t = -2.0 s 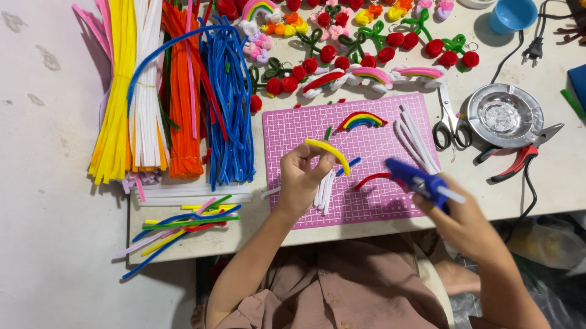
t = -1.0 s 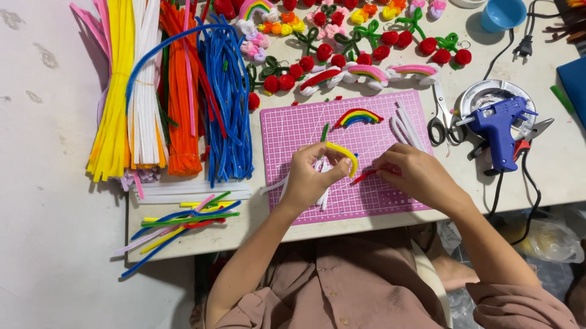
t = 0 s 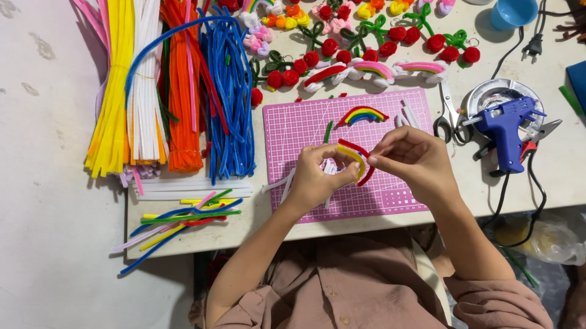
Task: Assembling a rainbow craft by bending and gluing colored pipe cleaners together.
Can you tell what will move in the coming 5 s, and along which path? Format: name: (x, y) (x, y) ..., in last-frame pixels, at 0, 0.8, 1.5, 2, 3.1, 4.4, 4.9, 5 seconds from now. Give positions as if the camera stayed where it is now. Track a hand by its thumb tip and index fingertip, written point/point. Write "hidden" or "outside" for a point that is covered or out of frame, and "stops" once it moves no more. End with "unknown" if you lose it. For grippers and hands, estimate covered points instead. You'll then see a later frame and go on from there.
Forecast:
short yellow pipe cleaner: (357, 157) (358, 159) (358, 160) (363, 161) (370, 161) (354, 141) (346, 138) (343, 136)
short red pipe cleaner: (366, 154) (363, 156) (363, 157) (366, 158) (375, 159) (353, 138) (344, 140) (340, 138)
left hand: (360, 168)/(356, 165) (357, 167)/(353, 164) (360, 168)/(354, 164) (362, 168)/(359, 163) (362, 158)/(364, 155) (370, 166)/(362, 153) (359, 154)/(347, 150) (356, 151)/(341, 151)
right hand: (366, 163)/(377, 147) (363, 164)/(377, 150) (365, 161)/(362, 150) (357, 155)/(352, 147) (367, 148)/(360, 146) (382, 131)/(367, 124) (387, 140)/(369, 131) (387, 144)/(371, 135)

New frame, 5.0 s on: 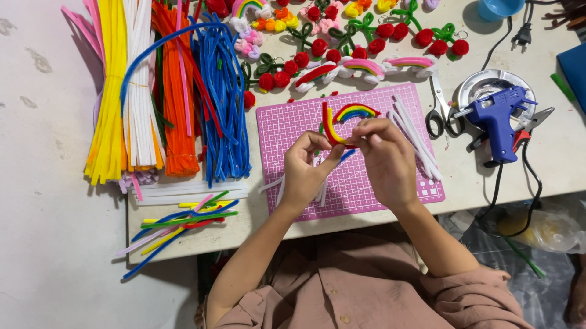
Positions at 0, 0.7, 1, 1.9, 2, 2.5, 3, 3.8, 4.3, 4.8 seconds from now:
short yellow pipe cleaner: (332, 134) (340, 130) (346, 131) (352, 142) (352, 143) (354, 141) (379, 163) (367, 155) stops
short red pipe cleaner: (329, 136) (335, 130) (342, 130) (349, 139) (350, 140) (351, 137) (376, 160) (369, 151) stops
short green pipe cleaner: (320, 129) (320, 129) (320, 129) (320, 129) (320, 129) (320, 129) (318, 137) (348, 143) (348, 142) (363, 128)
left hand: (346, 149)/(332, 149) (346, 150)/(330, 135) (349, 150)/(329, 136) (349, 153)/(347, 137) (351, 154)/(349, 139) (332, 137)/(336, 129) (331, 142)/(323, 133) (348, 146)/(346, 144) (345, 144)/(339, 145) (327, 136)/(325, 131)
right hand: (375, 140)/(359, 132) (358, 149)/(354, 143) (356, 153)/(352, 144) (364, 136)/(368, 109) (365, 136)/(364, 119) (379, 128)/(374, 128) (403, 151)/(403, 136) (371, 154)/(373, 131) (356, 140)/(363, 150) (374, 142)/(376, 157)

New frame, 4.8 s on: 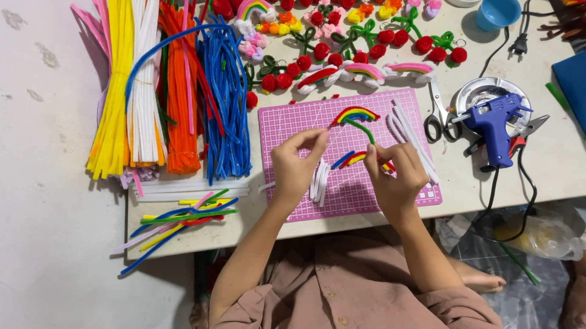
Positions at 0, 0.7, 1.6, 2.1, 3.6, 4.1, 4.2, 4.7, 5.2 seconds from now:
blue hot glue gun: (491, 121) (492, 116) (412, 188) (411, 188) (406, 185) (400, 182) (421, 171) (407, 174) (410, 175)
short green pipe cleaner: (364, 129) (351, 147) (356, 166) (353, 164) (348, 154) (346, 152) (349, 155) (355, 161) (354, 160)
left hand: (329, 136)/(327, 131) (348, 154)/(352, 150) (357, 172)/(360, 165) (355, 170)/(358, 165) (349, 162)/(349, 157) (349, 162)/(348, 157) (353, 164)/(353, 159) (354, 171)/(356, 160) (354, 170)/(353, 160)
right hand: (375, 144)/(376, 159) (471, 134)/(514, 120) (402, 204)/(388, 206) (398, 199)/(387, 208) (393, 196)/(386, 212) (390, 192)/(392, 217) (412, 183)/(394, 194) (399, 190)/(390, 201) (402, 190)/(396, 203)

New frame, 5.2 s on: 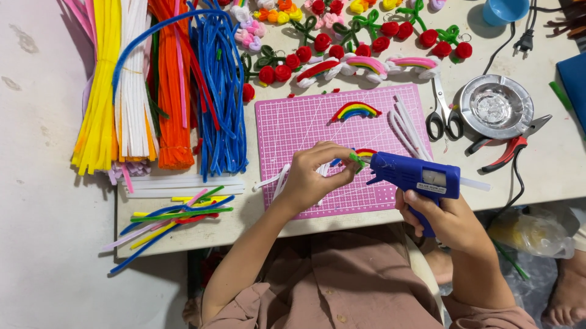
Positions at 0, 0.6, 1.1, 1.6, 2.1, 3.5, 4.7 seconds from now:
blue hot glue gun: (416, 176) (421, 180) (412, 182) (405, 181) (506, 115) (495, 121) (495, 121)
short yellow pipe cleaner: (365, 154) (365, 154) (365, 154) (365, 154) (365, 154) (360, 152) (353, 151)
short green pipe cleaner: (358, 160) (355, 157) (349, 151) (348, 149) (344, 146) (351, 151) (350, 151)
left hand: (357, 169)/(357, 159) (353, 167)/(356, 157) (349, 158)/(351, 154) (353, 159)/(350, 153) (349, 152)/(347, 147) (349, 157)/(347, 151) (350, 157)/(348, 154)
right hand: (406, 191)/(399, 204) (412, 195)/(404, 209) (404, 195)/(396, 210) (396, 190)/(389, 212) (489, 138)/(522, 124) (362, 159)/(368, 146) (356, 160)/(362, 147)

